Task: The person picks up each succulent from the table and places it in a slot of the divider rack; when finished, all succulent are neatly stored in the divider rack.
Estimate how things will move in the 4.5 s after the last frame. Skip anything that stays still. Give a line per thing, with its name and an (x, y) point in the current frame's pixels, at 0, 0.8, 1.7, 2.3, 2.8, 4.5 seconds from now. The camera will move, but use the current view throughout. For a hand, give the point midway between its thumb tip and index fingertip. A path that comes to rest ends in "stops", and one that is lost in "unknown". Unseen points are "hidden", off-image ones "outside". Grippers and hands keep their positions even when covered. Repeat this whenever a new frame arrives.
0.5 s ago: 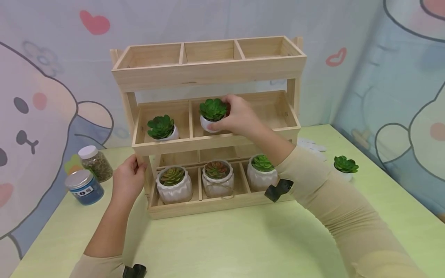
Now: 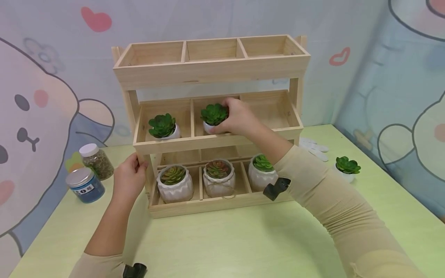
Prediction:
right hand: (214, 122) (215, 125) (221, 124) (246, 141) (293, 145) unknown

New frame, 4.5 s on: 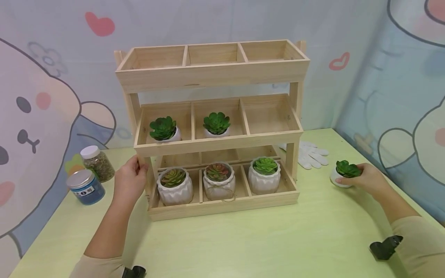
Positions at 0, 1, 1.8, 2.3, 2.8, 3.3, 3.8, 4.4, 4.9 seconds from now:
green succulent in small white pot: hidden (342, 168) (308, 159) (283, 125) (274, 112) (267, 117) (268, 118) (270, 120) (271, 121)

